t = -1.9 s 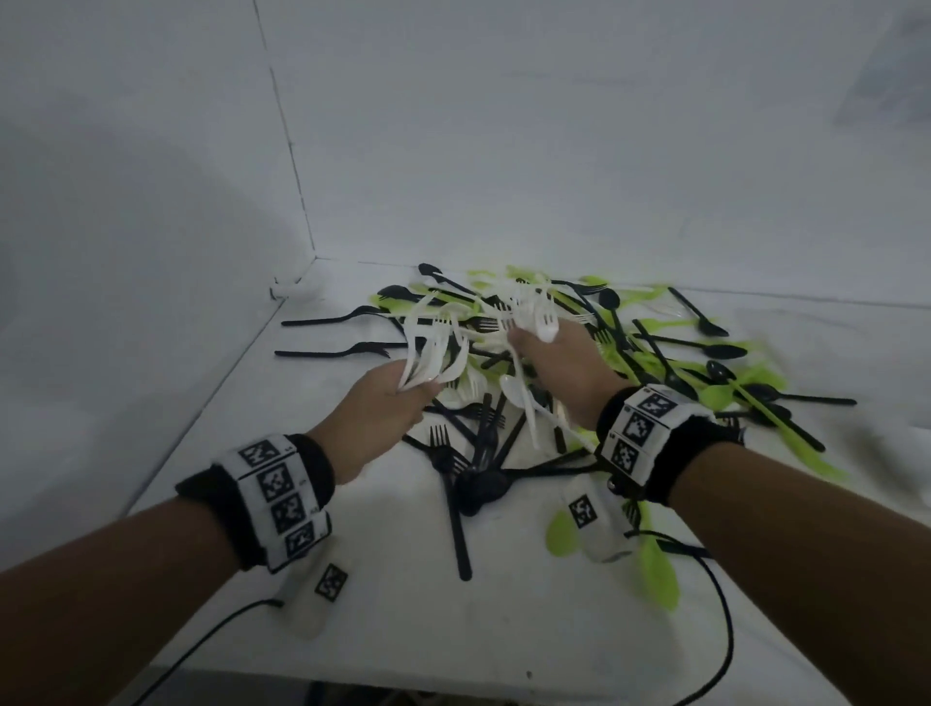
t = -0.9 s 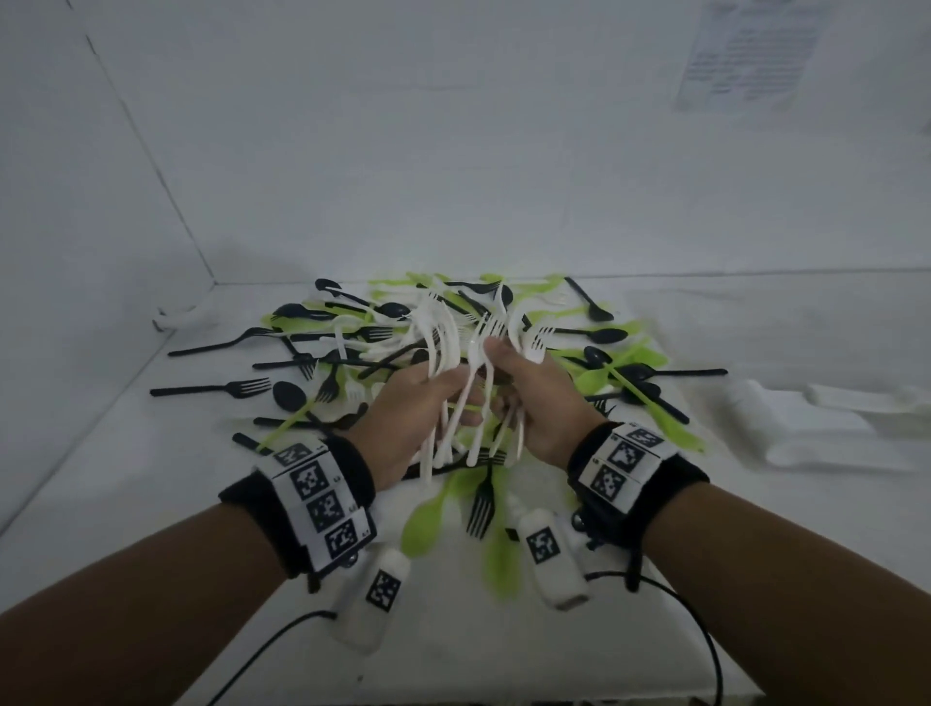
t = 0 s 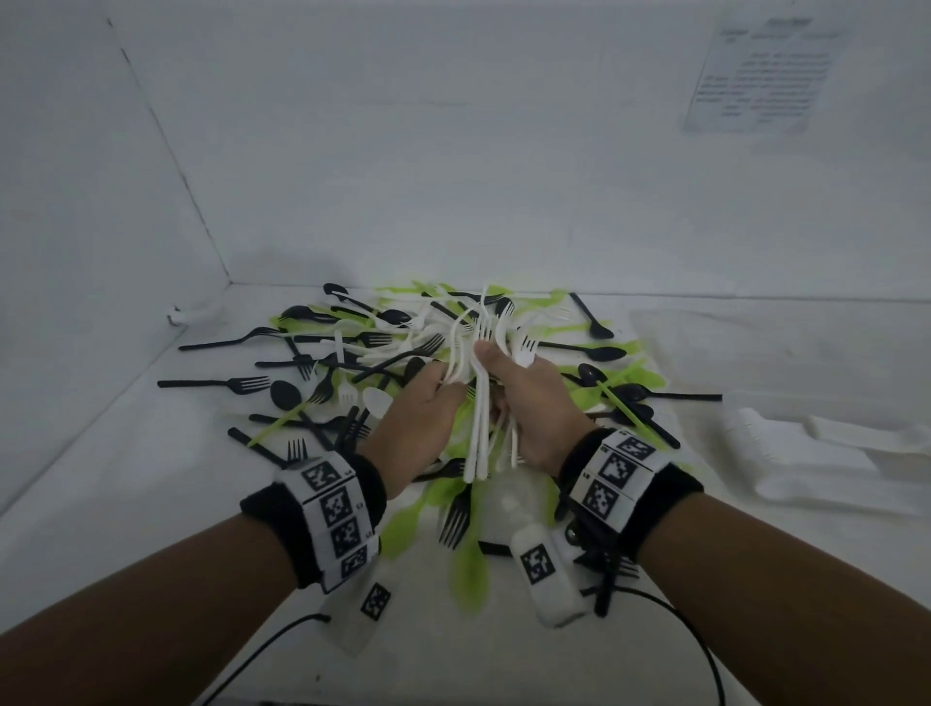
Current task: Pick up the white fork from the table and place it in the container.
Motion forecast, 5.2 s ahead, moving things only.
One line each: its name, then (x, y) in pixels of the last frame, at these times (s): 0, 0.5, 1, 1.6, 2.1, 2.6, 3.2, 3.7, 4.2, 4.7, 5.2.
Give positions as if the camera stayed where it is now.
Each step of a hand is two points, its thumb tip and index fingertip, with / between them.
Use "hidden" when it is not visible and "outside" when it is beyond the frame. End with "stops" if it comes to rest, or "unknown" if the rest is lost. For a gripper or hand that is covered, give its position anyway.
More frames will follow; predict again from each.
bunch of white plastic forks: (457, 376) (413, 366) (401, 361) (420, 356) (415, 383) (386, 404) (366, 366) (379, 354) (390, 372) (360, 371) (302, 390)
bunch of white plastic forks: (498, 371) (467, 371) (451, 368) (475, 359) (448, 357) (429, 363) (405, 363) (414, 354) (434, 359) (408, 380) (402, 365)
left hand: (463, 379)/(467, 395) (416, 379)/(429, 397) (410, 364)/(415, 376) (425, 361)/(442, 362) (417, 343)/(441, 355) (402, 394)/(427, 400) (373, 379)/(395, 376) (381, 349)/(402, 336) (414, 364)/(407, 341) (368, 347)/(368, 346) (305, 341)/(307, 342)
right hand: (482, 342)/(479, 367) (452, 347)/(448, 370) (433, 351)/(422, 371) (458, 330)/(457, 356) (434, 333)/(421, 351) (422, 333)/(412, 351) (379, 343)/(376, 355) (389, 330)/(383, 347) (401, 343)/(393, 349) (373, 379)/(361, 372) (371, 349)/(400, 343)

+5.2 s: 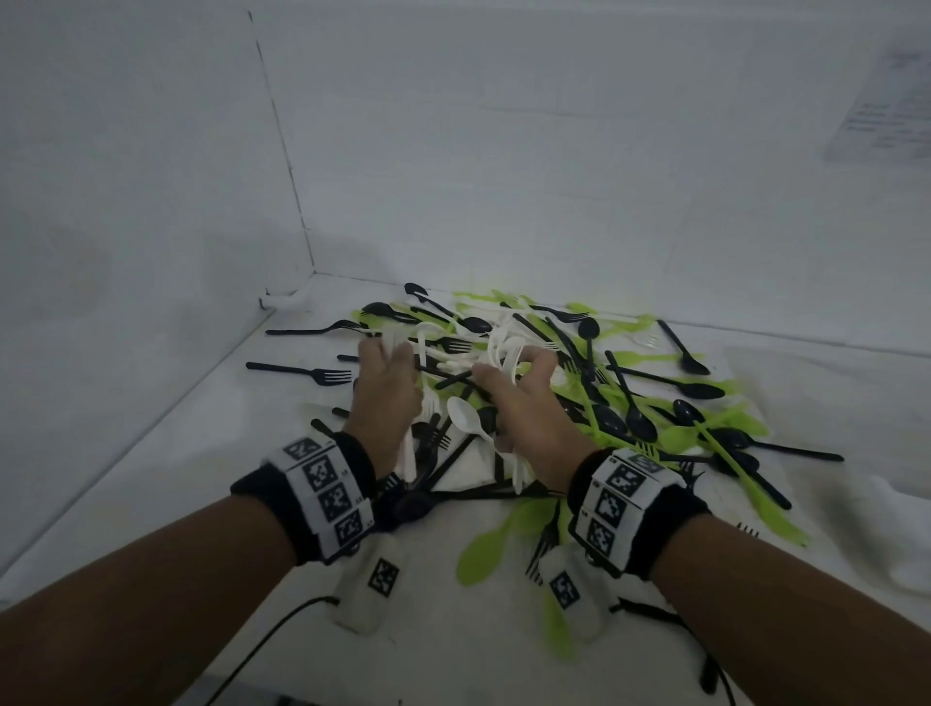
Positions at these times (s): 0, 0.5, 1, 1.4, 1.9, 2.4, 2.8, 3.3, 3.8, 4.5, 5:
bunch of white plastic forks: (399, 393) (412, 382) (443, 386) (485, 400) (524, 402) (535, 385) (513, 391) (390, 382) (436, 380) (838, 434) (848, 440)
bunch of white plastic forks: (506, 381) (471, 382) (482, 381) (501, 394) hidden hidden hidden hidden hidden hidden hidden
white plastic fork: hidden hidden hidden hidden hidden hidden hidden hidden (513, 346) (920, 469) (916, 543)
left hand: (407, 344)/(408, 345) (444, 367)/(419, 356) (443, 373)/(458, 362) (496, 376)/(509, 361) (531, 367)/(540, 345) (536, 358)/(553, 343) (522, 384)/(519, 323) (396, 409)/(405, 383) (440, 409)/(448, 394) (856, 458)/(826, 454) (855, 464)/(823, 448)
right hand: (479, 361)/(504, 358) (443, 377)/(410, 377) (463, 376)/(421, 370) (525, 380)/(494, 369) (540, 380)/(527, 344) (550, 380)/(537, 344) (517, 351)/(475, 360) (468, 415)/(477, 408) (516, 348)/(513, 344) outside/(916, 460) outside

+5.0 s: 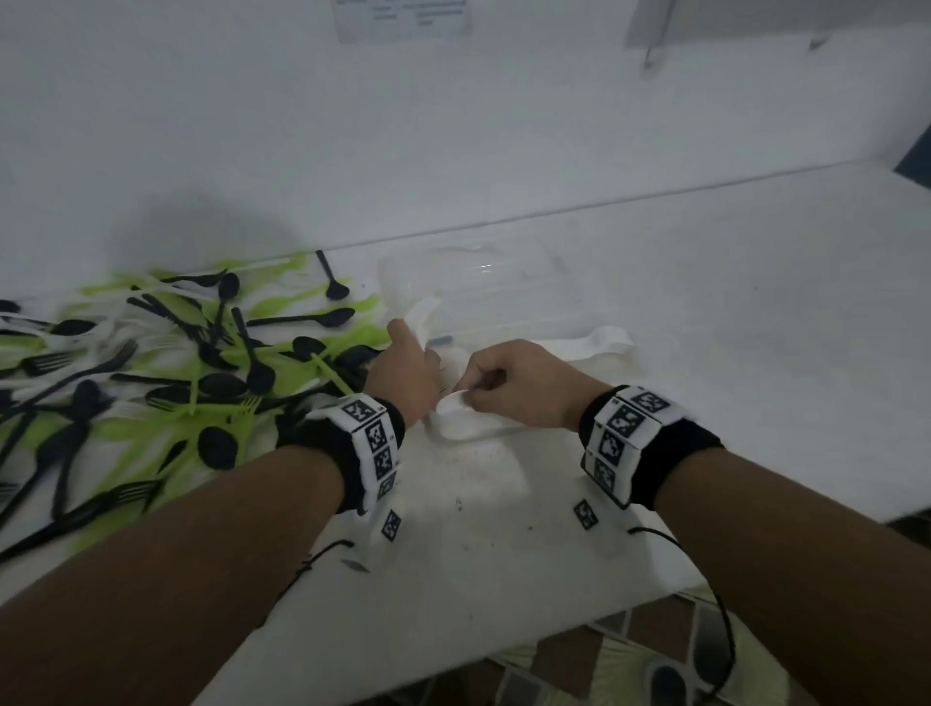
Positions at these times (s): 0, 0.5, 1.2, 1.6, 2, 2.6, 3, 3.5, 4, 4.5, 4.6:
bunch of white plastic forks: (419, 326) (426, 326) (425, 330) (425, 328) (426, 330) (522, 338) (579, 341) (573, 365) (582, 367) (588, 354) (588, 354)
white plastic fork: (463, 399) (473, 407) (478, 409) (481, 401) (481, 401) hidden hidden hidden hidden hidden hidden
left hand: (425, 347)/(406, 340) (426, 352)/(409, 339) (426, 352)/(408, 338) (428, 346)/(414, 340) (429, 347)/(414, 341) (524, 356)/(510, 339) (570, 355)/(569, 336) (543, 369)/(550, 363) (574, 384)/(564, 364) (536, 349)/(543, 364) (536, 348)/(545, 365)
right hand: (469, 399)/(466, 400) (479, 401)/(462, 403) (476, 399)/(513, 408) (532, 361)/(565, 363) (543, 369)/(566, 371) (529, 348)/(518, 319) (611, 336)/(607, 319) (610, 370)/(615, 363) (620, 358)/(619, 350) (645, 333)/(633, 343) (641, 334)/(633, 345)

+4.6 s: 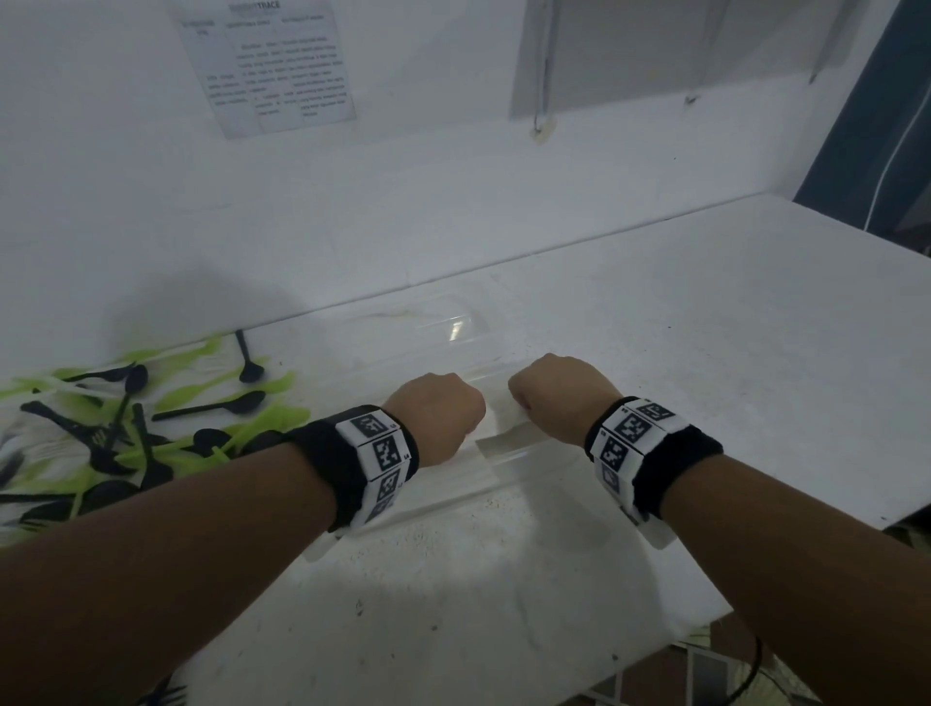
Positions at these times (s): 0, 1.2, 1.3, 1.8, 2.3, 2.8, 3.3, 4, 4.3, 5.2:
bunch of white plastic forks: (496, 419) hidden hidden hidden hidden hidden hidden (112, 501) stops
handful of white plastic forks: hidden hidden hidden (2, 521) (9, 513) (12, 467) outside outside outside (37, 438)
left hand: (443, 419)/(452, 436) outside outside outside outside outside outside outside outside outside
right hand: (548, 393)/(542, 405) (3, 518)/(79, 458) outside/(71, 470) outside/(0, 520) (5, 520)/(11, 506) (1, 479)/(16, 480) outside outside/(10, 486) (6, 468)/(26, 473) (42, 460)/(63, 472)

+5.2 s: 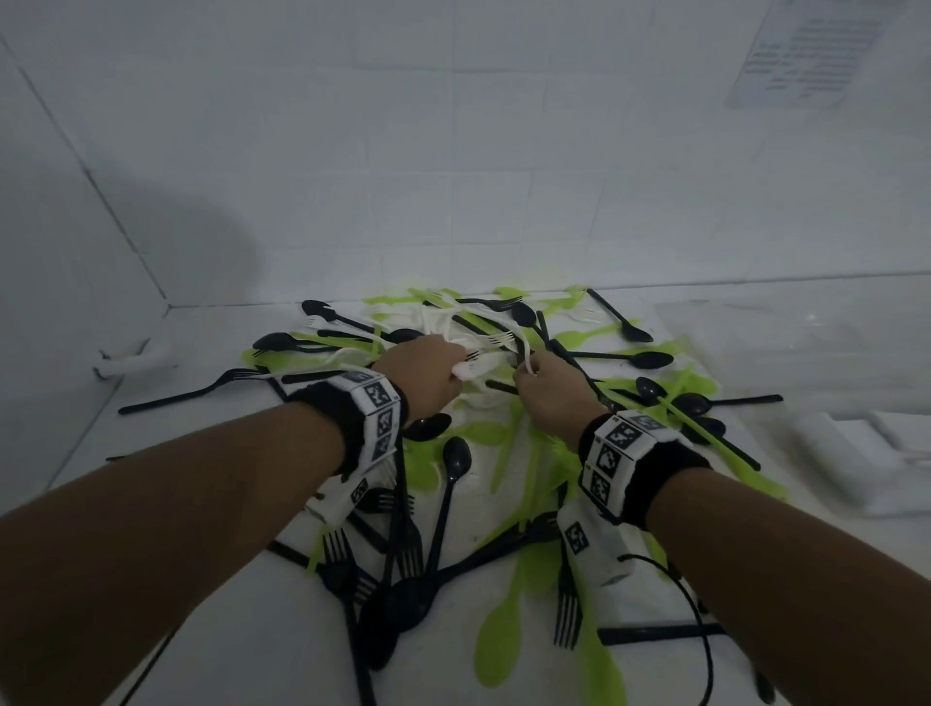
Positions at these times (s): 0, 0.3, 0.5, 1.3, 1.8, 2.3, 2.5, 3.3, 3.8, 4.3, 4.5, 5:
handful of white plastic forks: (471, 365) (411, 344) (386, 364) (293, 349) (181, 361) (174, 431) (171, 426) (173, 453) (150, 392) (245, 390) (283, 409) (331, 440)
handful of white plastic forks: (516, 349) (488, 340) (442, 356) (426, 344) (345, 381) (296, 393) (278, 393) (317, 388) (334, 364) (362, 385) (354, 391) (365, 311)
left hand: (463, 375)/(449, 380) (414, 325)/(412, 338) (375, 333)/(391, 340) (294, 319)/(300, 321) (193, 361)/(207, 371) (175, 457)/(194, 426) (168, 449)/(184, 452) (199, 464)/(148, 488) (177, 375)/(172, 389) (272, 404)/(253, 408) (306, 430)/(289, 427) (332, 467)/(303, 481)
right hand: (526, 370)/(528, 385) (485, 361)/(491, 376) (451, 388)/(443, 385) (414, 360)/(436, 375) (347, 404)/(369, 418) (296, 408)/(320, 411) (284, 413)/(300, 413) (319, 420)/(341, 416) (330, 390)/(348, 398) (375, 409)/(393, 417) (354, 425)/(380, 424) (366, 330)/(373, 360)

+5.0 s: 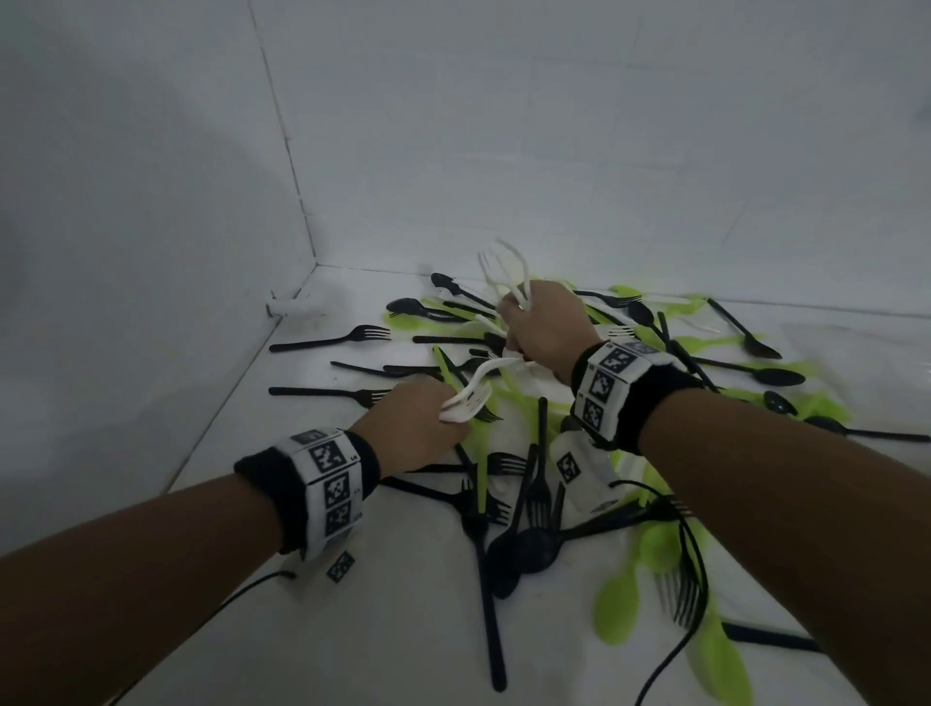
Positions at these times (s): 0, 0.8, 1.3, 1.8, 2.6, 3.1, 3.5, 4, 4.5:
handful of white plastic forks: (468, 396) (479, 399) (460, 385) (430, 351) (430, 343) (539, 380) (543, 355) (549, 348) (510, 339)
handful of white plastic forks: (514, 284) (571, 291) (538, 334) (531, 339) (515, 332) (614, 304) (643, 330) (660, 319) (576, 336)
left hand: (467, 420)/(440, 428) (487, 425)/(457, 419) (465, 417)/(445, 413) (451, 357)/(443, 353) (443, 372)/(431, 381) (511, 376)/(516, 382) (508, 338)/(529, 330) (522, 344)/(529, 335) (510, 364)/(495, 370)
right hand: (511, 301)/(512, 330) (555, 301)/(539, 316) (538, 348)/(551, 365) (535, 359)/(544, 372) (527, 353)/(538, 356) (609, 322)/(612, 322) (630, 348)/(643, 371) (655, 347)/(659, 354) (590, 365)/(607, 365)

